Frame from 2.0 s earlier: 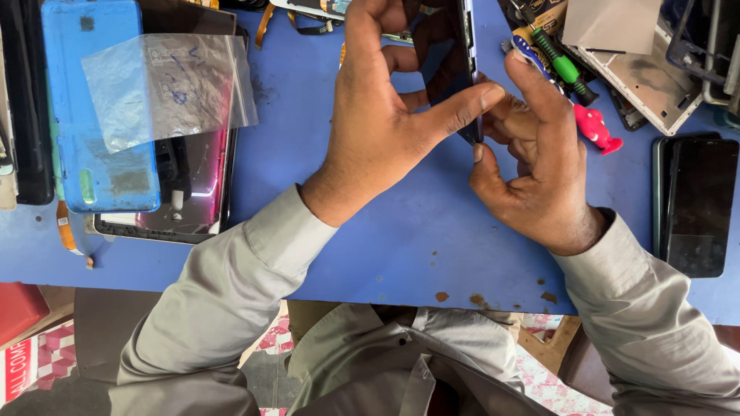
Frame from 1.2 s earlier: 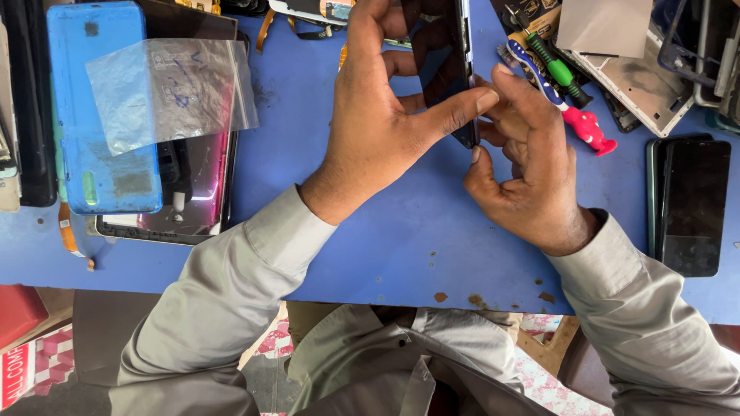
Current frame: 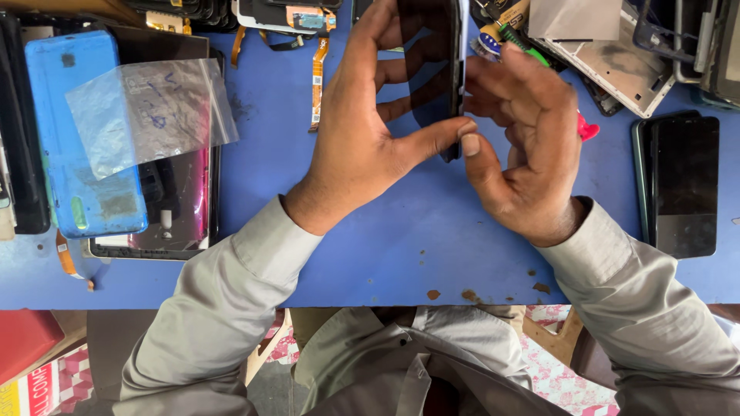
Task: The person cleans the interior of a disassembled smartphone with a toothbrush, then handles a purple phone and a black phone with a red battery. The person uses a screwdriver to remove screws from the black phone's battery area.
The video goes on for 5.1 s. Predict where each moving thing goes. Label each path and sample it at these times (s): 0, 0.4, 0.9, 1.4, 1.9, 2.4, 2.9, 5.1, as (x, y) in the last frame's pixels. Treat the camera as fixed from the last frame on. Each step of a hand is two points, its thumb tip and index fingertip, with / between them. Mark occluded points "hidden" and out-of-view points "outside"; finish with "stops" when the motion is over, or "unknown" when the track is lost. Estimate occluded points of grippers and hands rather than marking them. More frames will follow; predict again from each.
purple phone with black inner body and red battery: (436, 64) (425, 62) (389, 42) (392, 58) (393, 56) (349, 47) (395, 66) (463, 121)
purple phone back cover: (461, 60) (430, 59) (393, 39) (396, 55) (396, 53) (354, 40) (398, 65) hidden
black Vivo phone: (684, 186) (684, 186) (684, 186) (684, 186) (684, 186) (684, 186) (684, 186) (721, 181)
teal-edged phone: (642, 180) (642, 180) (642, 180) (642, 180) (642, 180) (642, 180) (642, 180) (689, 182)
left hand: (469, 131)/outside (447, 127)/(377, 14) (443, 108)/(362, 17) (436, 89)/(355, 6) (431, 90)/(361, 15) (411, 96)/outside (406, 93)/(372, 30) (410, 98)/(388, 120)
right hand: (467, 134)/(516, 51) (434, 161)/(478, 75) (437, 145)/(455, 83) (446, 129)/(467, 78) (449, 120)/(464, 89) (426, 175)/(468, 86) (725, 213)/outside (690, 225)/(739, 171)

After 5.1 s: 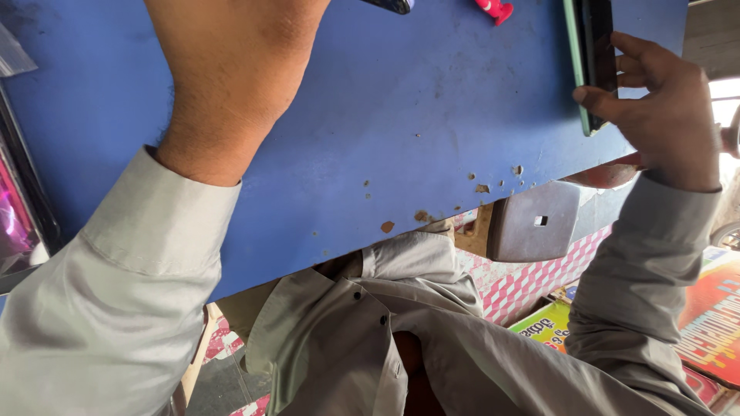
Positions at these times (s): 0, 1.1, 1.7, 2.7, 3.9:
purple phone with black inner body and red battery: (387, 3) outside outside outside outside
black Vivo phone: (602, 52) (679, 64) (676, 66) (625, 62) (688, 59)
left hand: outside/(289, 15) outside outside outside outside
right hand: (582, 100)/(612, 41) (728, 103)/(637, 68) (721, 111)/(644, 65) (567, 118)/(672, 58) (590, 100)/outside

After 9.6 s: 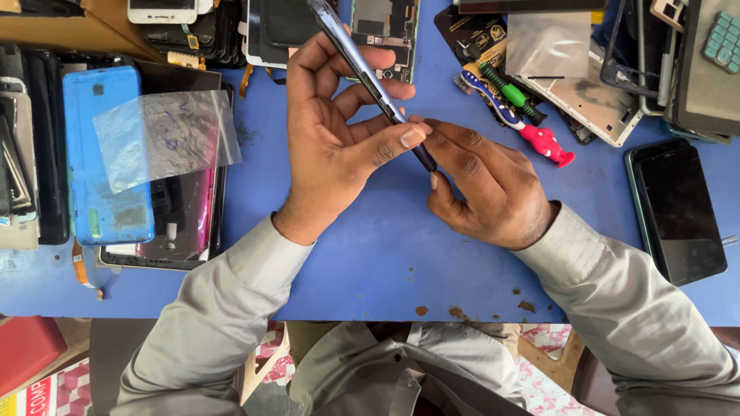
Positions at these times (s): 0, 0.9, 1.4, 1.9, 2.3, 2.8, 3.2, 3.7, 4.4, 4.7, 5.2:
purple phone with black inner body and red battery: (370, 81) (371, 84) (376, 86) (389, 96) (394, 97) (399, 103) (394, 104) (396, 110) (391, 106) (388, 105) (383, 109)
purple phone back cover: (373, 77) (375, 80) (381, 82) (394, 93) (399, 94) (404, 98) (402, 101) (403, 104) (404, 99) (398, 98) (393, 102)
left hand: (415, 132)/(347, 43) (410, 128)/(352, 36) (408, 129)/(357, 44) (397, 117)/(371, 63) (398, 113)/(380, 69) (393, 110)/(383, 81) (382, 104)/(385, 86) (386, 114)/(389, 82) (400, 124)/(387, 70) (386, 113)/(384, 72) (375, 107)/(393, 83)
right hand: (440, 170)/(428, 129) (441, 164)/(436, 130) (449, 156)/(442, 133) (454, 148)/(447, 120) (457, 155)/(457, 129) (456, 147)/(465, 126) (458, 146)/(464, 125) (464, 146)/(467, 122) (466, 148)/(473, 131) (462, 147)/(468, 127) (459, 145)/(464, 125)

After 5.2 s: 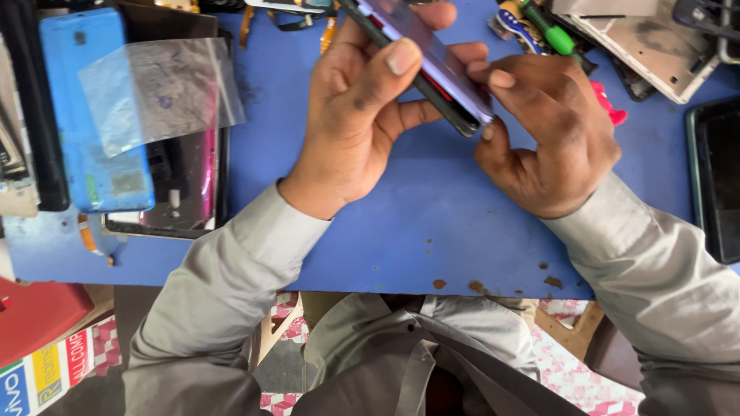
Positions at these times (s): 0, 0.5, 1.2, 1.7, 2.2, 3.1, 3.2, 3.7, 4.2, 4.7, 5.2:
purple phone with black inner body and red battery: (405, 55) (391, 45) (394, 38) (385, 40) (387, 41) (407, 43) (403, 41) (422, 41) (415, 29) (421, 43) (426, 44)
purple phone back cover: (417, 46) (413, 36) (411, 29) (407, 29) (411, 31) (420, 33) (416, 31) (429, 29) (429, 20) (431, 35) (434, 36)
left hand: (396, 52)/(417, 24) (365, 33)/outside (367, 40)/outside (365, 41)/outside (365, 44)/outside (426, 85)/(418, 1) (429, 89)/(420, 1) (446, 105)/(437, 7) (450, 110)/outside (448, 109)/outside (456, 119)/(444, 2)
right hand: (493, 101)/(505, 74) (482, 98)/(493, 81) (473, 111)/(507, 70) (480, 104)/(495, 76) (499, 93)/(497, 77) (469, 142)/(502, 47) (469, 140)/(500, 44) (488, 115)/(528, 10) (466, 128)/outside (475, 127)/outside (464, 135)/outside

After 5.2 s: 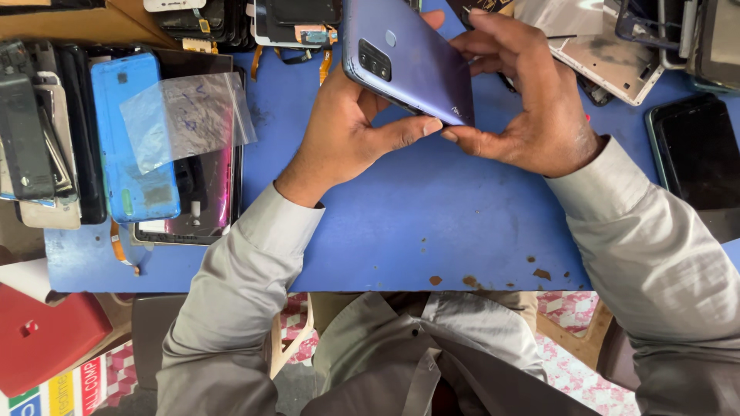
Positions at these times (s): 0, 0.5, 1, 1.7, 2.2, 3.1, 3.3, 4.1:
purple phone with black inner body and red battery: (405, 67) (404, 67) (402, 79) (375, 40) (357, 31) (408, 50) (414, 48) (402, 31)
purple phone back cover: (408, 60) (404, 62) (417, 62) hidden hidden (543, 18) stops
left hand: (434, 127)/(416, 34) (435, 133)/(409, 30) (433, 148)/(425, 94) (416, 96)/(398, 46) (402, 75)/(369, 35) (426, 112)/(417, 71) (423, 112)/(416, 62) (393, 76)/(378, 17)

